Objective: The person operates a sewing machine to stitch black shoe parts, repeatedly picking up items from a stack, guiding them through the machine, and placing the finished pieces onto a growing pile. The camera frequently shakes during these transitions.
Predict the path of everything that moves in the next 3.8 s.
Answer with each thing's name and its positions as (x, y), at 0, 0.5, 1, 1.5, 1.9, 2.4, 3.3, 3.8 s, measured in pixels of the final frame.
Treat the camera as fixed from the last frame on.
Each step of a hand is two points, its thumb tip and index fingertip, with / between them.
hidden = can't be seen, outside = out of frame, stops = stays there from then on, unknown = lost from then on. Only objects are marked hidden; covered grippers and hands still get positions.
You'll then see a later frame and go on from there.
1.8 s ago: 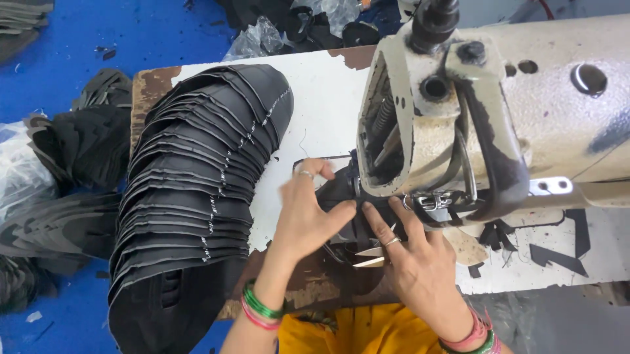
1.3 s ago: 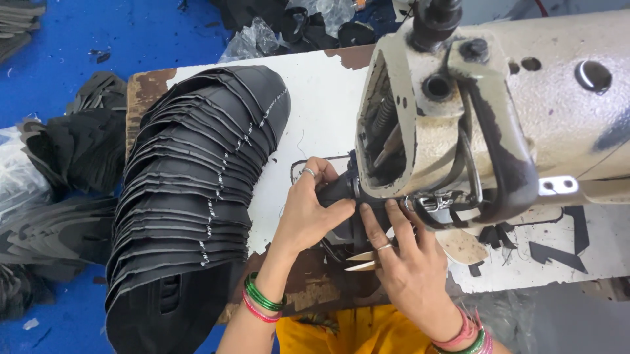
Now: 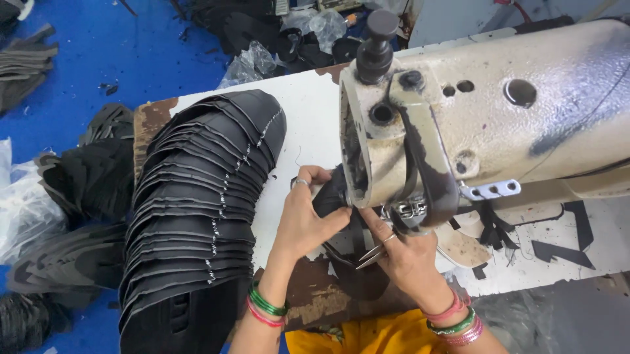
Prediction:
black shoe upper with zigzag seam: (349, 228) (347, 232) (354, 233) (356, 243) (348, 237) (337, 216) (345, 221) (356, 231)
small thread snips: (372, 257) (382, 265) (376, 254) (372, 244) (366, 242) (383, 272) (402, 262) (412, 240)
left hand: (346, 211)/(327, 179) (343, 237)/(350, 230) (350, 228)/(355, 225) (344, 217)/(346, 213) (321, 158)/(321, 138) (334, 198)/(328, 183) (331, 201)/(318, 187) (308, 194)/(327, 186)
right hand: (385, 239)/(363, 208) (376, 225)/(369, 214) (381, 235)/(379, 221) (369, 229)/(374, 214) (369, 232)/(368, 214) (396, 238)/(372, 211) (408, 233)/(400, 214) (403, 237)/(416, 235)

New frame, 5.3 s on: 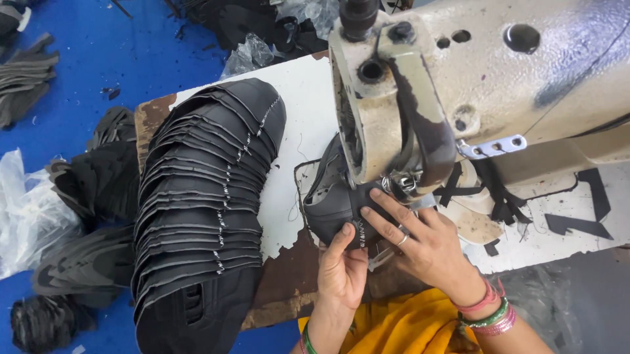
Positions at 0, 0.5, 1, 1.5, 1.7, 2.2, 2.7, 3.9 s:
black shoe upper with zigzag seam: (340, 205) (339, 201) (337, 195) (338, 199) (338, 197) (340, 191) (326, 174) (318, 159)
small thread snips: (386, 256) hidden hidden hidden (386, 252) (391, 242) (384, 217) (412, 230)
left hand: (350, 229)/(338, 209) (346, 223)/(330, 206) (324, 217)/(320, 198) (342, 214)/(339, 203) (343, 214)/(337, 200) (344, 209)/(331, 190) (344, 195)/(326, 182) (400, 249)/(387, 223)
right hand: (391, 238)/(366, 210) (420, 180)/(421, 162) (419, 129)/(416, 105) (396, 221)/(376, 205) (396, 221)/(377, 202) (401, 235)/(377, 196) (403, 216)/(379, 181) (409, 234)/(405, 230)

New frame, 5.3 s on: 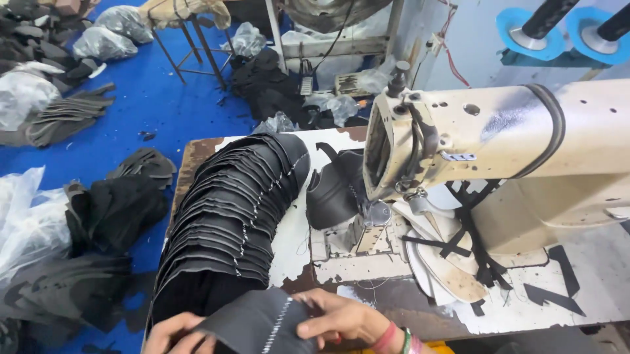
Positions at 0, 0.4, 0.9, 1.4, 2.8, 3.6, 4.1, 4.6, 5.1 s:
black shoe upper with zigzag seam: (337, 192) (337, 192) (337, 192) (337, 192) (346, 160) (47, 202) hidden hidden hidden
black shoe upper with zigzag seam: (254, 323) (297, 290) (392, 344) (377, 257) (362, 242) stops
small thread snips: hidden (381, 282) (447, 348) hidden hidden hidden hidden hidden (439, 277)
left hand: (210, 329)/(197, 321) (229, 334)/(233, 327) outside (358, 222)/(354, 222) (355, 151)/(343, 147) (29, 227)/outside outside (345, 323)/(360, 323) (360, 290)/(353, 282)
right hand: (297, 331)/(281, 321) (353, 290)/(347, 280) outside/(405, 329) (392, 224)/(395, 212) (433, 198)/(424, 182) (438, 245)/(446, 249) outside (363, 351)/(359, 329) (428, 274)/(421, 262)

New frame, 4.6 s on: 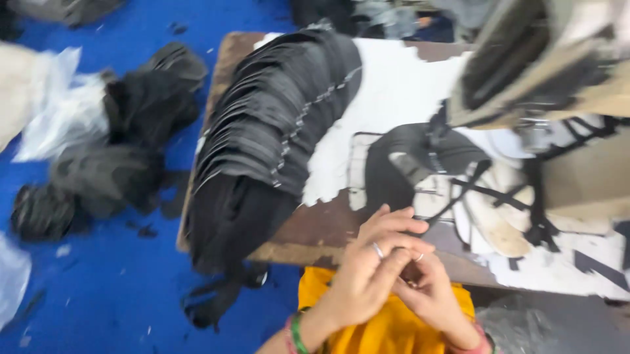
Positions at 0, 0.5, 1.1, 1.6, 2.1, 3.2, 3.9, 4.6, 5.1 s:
black shoe upper with zigzag seam: (418, 172) (418, 172) (419, 182) (416, 183) (412, 174) (407, 179) (403, 186) (412, 175) (411, 180)
small thread snips: hidden (506, 226) (453, 209) (449, 207) (439, 202) (431, 197) (435, 205) (447, 201) (440, 203)
narrow black fabric strip: hidden (487, 221) (423, 191) (433, 181) (430, 186) (421, 187) (421, 193) (433, 163) hidden
left hand: (405, 248)/(420, 251) (430, 219)/(424, 209) (423, 170)/(421, 167) (426, 158)/(420, 157) (432, 153)/(415, 119) (423, 158)/(416, 128) (422, 158)/(414, 126) (432, 165)/(438, 153) (428, 180)/(438, 172)
right hand: (391, 276)/(391, 256) (493, 221)/(490, 207) (453, 193)/(450, 167) (452, 192)/(448, 160) (452, 203)/(441, 154) (446, 202)/(440, 150) (433, 189)/(437, 162) (442, 178)/(447, 156) (433, 188)/(443, 159)

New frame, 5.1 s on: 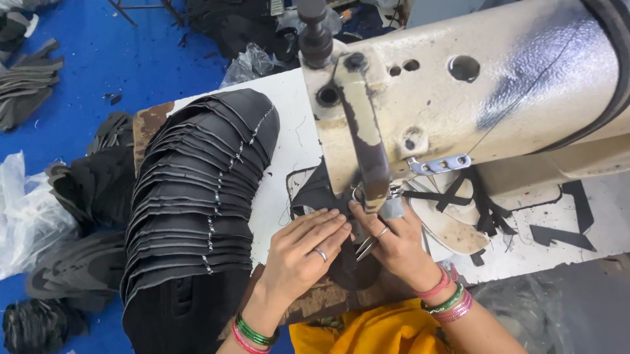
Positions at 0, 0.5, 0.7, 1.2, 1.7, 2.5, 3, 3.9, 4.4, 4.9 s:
black shoe upper with zigzag seam: (340, 221) (339, 224) (340, 224) (334, 233) (318, 204) (340, 217) (322, 200) (322, 198) (320, 197) (307, 188)
small thread snips: (366, 247) (364, 234) (364, 234) (372, 234) (369, 243) hidden hidden (364, 258) (367, 252) (363, 235)
left hand: (341, 235)/(345, 226) (339, 221)/(343, 212) (336, 216)/(339, 208) (331, 175)/(336, 174) (324, 196)/(314, 174) (296, 190)/(312, 180) (322, 234)/(320, 212) (324, 224)/(322, 205) (327, 218)/(318, 199) (323, 205)/(304, 182)
right hand: (359, 228)/(352, 204) (366, 226)/(356, 203) (363, 222)/(364, 206) (381, 224)/(373, 201) (386, 234)/(353, 192) (397, 221)/(393, 220) (387, 198)/(387, 189) (371, 245)/(347, 214) (377, 240)/(351, 206) (371, 227)/(358, 200)

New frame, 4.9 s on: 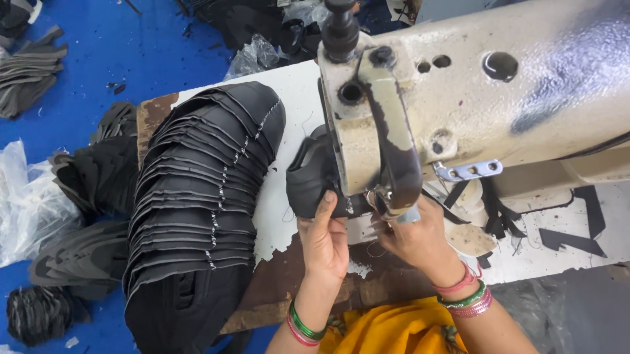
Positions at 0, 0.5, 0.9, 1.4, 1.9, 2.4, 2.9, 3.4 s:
black shoe upper with zigzag seam: (317, 179) (298, 159) (311, 152) stops
black shoe upper with zigzag seam: (187, 307) (187, 307) (187, 307) (177, 303) (228, 338) (358, 315) (357, 243) (362, 234)
small thread snips: (372, 228) (381, 254) (387, 269) (281, 295) outside hidden hidden hidden
left hand: (332, 197)/(312, 174) (321, 198)/(317, 193) (243, 273)/(245, 287) (217, 246)/(203, 236) outside/(284, 344) (339, 275)/(339, 262) (337, 202)/(337, 197) (335, 187)/(336, 184)
right hand: (380, 220)/(368, 193) (381, 233)/(379, 222) (396, 277)/(376, 248) (290, 296)/(254, 276) outside (381, 271)/(380, 247) (378, 200)/(376, 182) (403, 195)/(407, 164)

